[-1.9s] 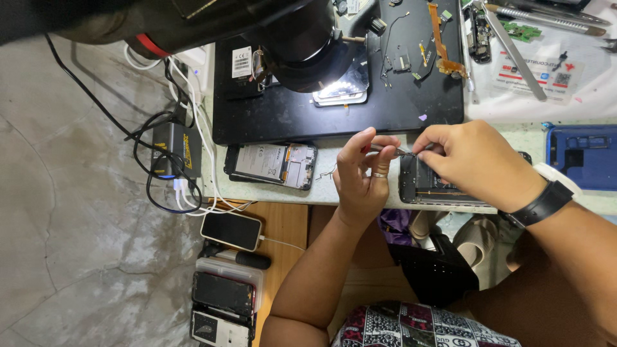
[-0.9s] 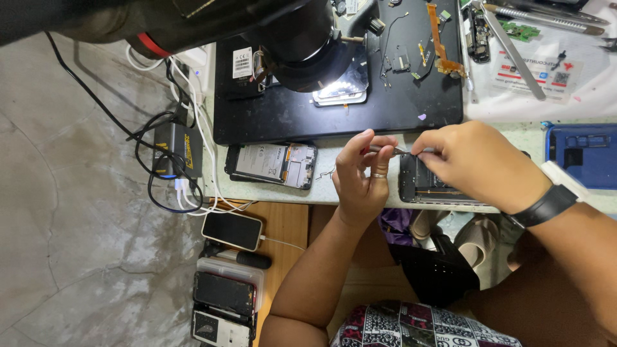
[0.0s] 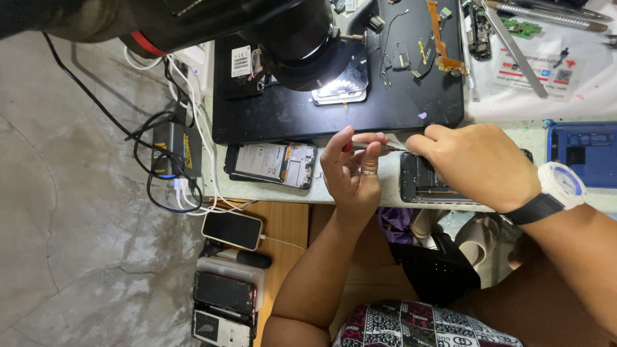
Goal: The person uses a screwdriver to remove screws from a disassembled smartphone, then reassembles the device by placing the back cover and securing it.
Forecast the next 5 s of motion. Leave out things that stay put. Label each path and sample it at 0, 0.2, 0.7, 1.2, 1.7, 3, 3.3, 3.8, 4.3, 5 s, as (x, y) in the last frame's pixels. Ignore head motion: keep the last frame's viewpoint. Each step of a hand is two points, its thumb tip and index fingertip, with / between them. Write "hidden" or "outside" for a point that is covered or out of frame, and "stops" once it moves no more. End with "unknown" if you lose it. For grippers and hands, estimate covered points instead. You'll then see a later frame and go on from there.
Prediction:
red-capped precision screwdriver: (372, 146) (371, 146) (372, 146) (372, 146) (370, 146) (376, 149) (375, 153) (382, 153) (388, 154) (392, 154)
left hand: (378, 149)/(350, 129) (377, 148)/(349, 128) (378, 147)/(350, 127) (377, 148)/(350, 127) (377, 147)/(351, 126) (385, 148)/(365, 131) (386, 154)/(362, 136) (393, 153)/(374, 136) (397, 155)/(379, 140) (404, 153)/(386, 139)
right hand: (438, 157)/(420, 147) (437, 156)/(417, 146) (437, 155)/(418, 147) (435, 155)/(419, 145) (433, 151)/(420, 145) (430, 156)/(417, 149) (424, 170)/(419, 149) stops

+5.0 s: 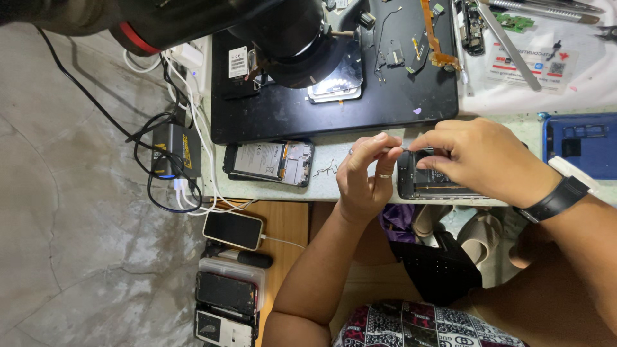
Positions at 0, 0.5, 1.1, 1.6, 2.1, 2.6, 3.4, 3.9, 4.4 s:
red-capped precision screwdriver: (389, 150) (390, 142) (397, 130) hidden hidden hidden hidden hidden hidden
left hand: (401, 149)/(382, 135) (400, 141)/(387, 120) (411, 133)/(403, 99) (417, 133)/(428, 107) (414, 133)/(421, 105) (420, 135)/(431, 111) (417, 129)/(428, 108) (429, 136)/(434, 112) (426, 132)/(434, 111)

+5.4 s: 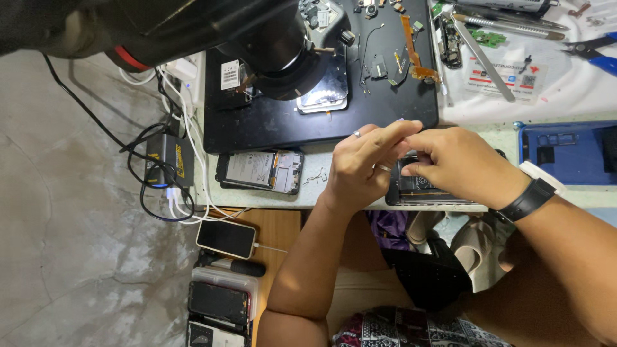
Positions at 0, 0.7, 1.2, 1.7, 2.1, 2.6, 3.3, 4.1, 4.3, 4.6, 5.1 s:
red-capped precision screwdriver: hidden (379, 190) (395, 213) (386, 171) (375, 187) (390, 195) (386, 191) (375, 191) (383, 191) (347, 174) (358, 168)
opened smartphone with black battery: (444, 183) (444, 183) (444, 183) (442, 181) (441, 147) (437, 150) (424, 141) (407, 140) (418, 141) (420, 162) (423, 183)
black plastic motherboard cover: (610, 150) (610, 150) (610, 150) (610, 150) (610, 150) (610, 150) (610, 150) (610, 150) (610, 150) (610, 150) outside
left hand: (398, 144)/(409, 120) (402, 195)/(387, 166) (409, 201)/(389, 202) (411, 189)/(391, 158) (406, 189)/(408, 187) (421, 197)/(420, 185) (415, 189)/(416, 185) (410, 187)/(411, 183) (414, 191)/(416, 186) (374, 180)/(380, 176) (381, 173)/(385, 179)
right hand: (405, 172)/(402, 152) (494, 117)/(497, 115) (523, 133)/(525, 114) (478, 205)/(453, 144) (522, 127)/(545, 98) (427, 176)/(418, 165) (431, 182)/(425, 156) (434, 181)/(427, 164) (433, 170)/(423, 170) (585, 149)/(609, 125) outside

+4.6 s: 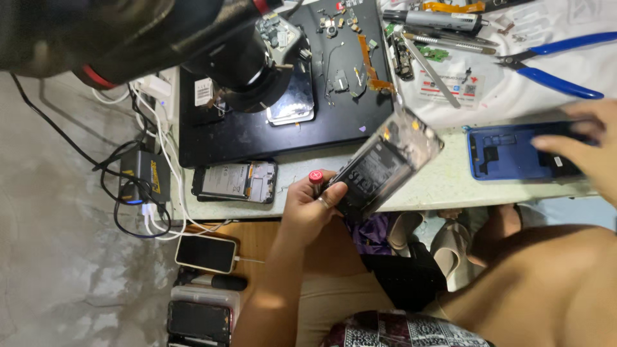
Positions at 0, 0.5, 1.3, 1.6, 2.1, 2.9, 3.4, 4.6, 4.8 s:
red-capped precision screwdriver: (317, 184) (328, 178) (378, 189) (383, 183) (388, 174) (394, 200) (388, 192) (388, 176) (390, 174)
opened smartphone with black battery: (383, 168) (387, 188) (369, 180) (372, 179) (376, 182) stops
black plastic motherboard cover: (560, 154) (590, 121) (434, 156) (422, 167) (415, 174) (413, 176) (413, 180) (403, 191) (404, 192)
left hand: (343, 188)/(349, 184) (350, 181)/(354, 187) (390, 205)/(385, 168) (393, 205)/(396, 171) (391, 204)/(395, 169) (392, 207)/(393, 195) (394, 208)/(388, 190) (406, 207)/(400, 160) (406, 213)/(400, 159)
right hand: (532, 149)/(551, 125) (577, 135)/(597, 121) (465, 153)/(465, 140) (456, 163)/(452, 150) (445, 164)/(439, 152) (442, 168)/(435, 155) (443, 167)/(435, 158) (424, 175)/(420, 158) (424, 175)/(421, 158)

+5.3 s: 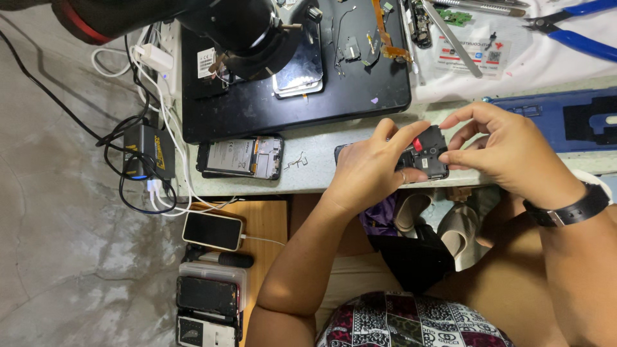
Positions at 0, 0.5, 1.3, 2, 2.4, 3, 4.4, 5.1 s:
red-capped precision screwdriver: (410, 147) (405, 143) (405, 146) (405, 146) (407, 147) (408, 147) (413, 169) (390, 176)
opened smartphone with black battery: (392, 158) (392, 160) (393, 159) (392, 159) (392, 160) (391, 160) (386, 150) (385, 145)
black plastic motherboard cover: (431, 152) (429, 155) (432, 153) (432, 154) (431, 155) (430, 155) (430, 143) (425, 139)
left hand: (425, 179)/(423, 124) (419, 170)/(420, 124) (418, 188)/(418, 120) (418, 185)/(418, 132) (421, 186)/(416, 133) (421, 185)/(416, 135) (410, 170)/(414, 119) (381, 168)/(394, 142)
right hand: (447, 158)/(445, 130) (442, 161)/(441, 130) (452, 155)/(447, 130) (450, 156)/(443, 131) (443, 162)/(437, 139) (446, 169)/(434, 134) (438, 139)/(440, 134) (427, 146)/(428, 123)

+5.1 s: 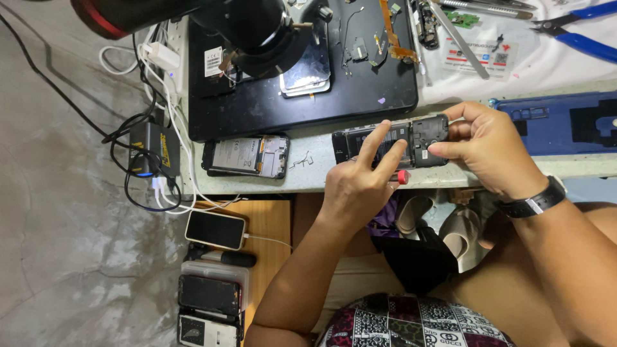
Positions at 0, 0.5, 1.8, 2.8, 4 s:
red-capped precision screwdriver: (395, 177) (399, 181) (412, 197) (416, 171) (418, 175)
left hand: (387, 169)/(401, 143) (387, 173)/(405, 147) (401, 178)/(418, 167) (417, 176)/(411, 170) (414, 180)/(415, 169)
right hand: (432, 148)/(434, 125) (432, 138)/(433, 128) (440, 152)/(427, 125) (439, 146)/(426, 125) (440, 135)/(426, 126)

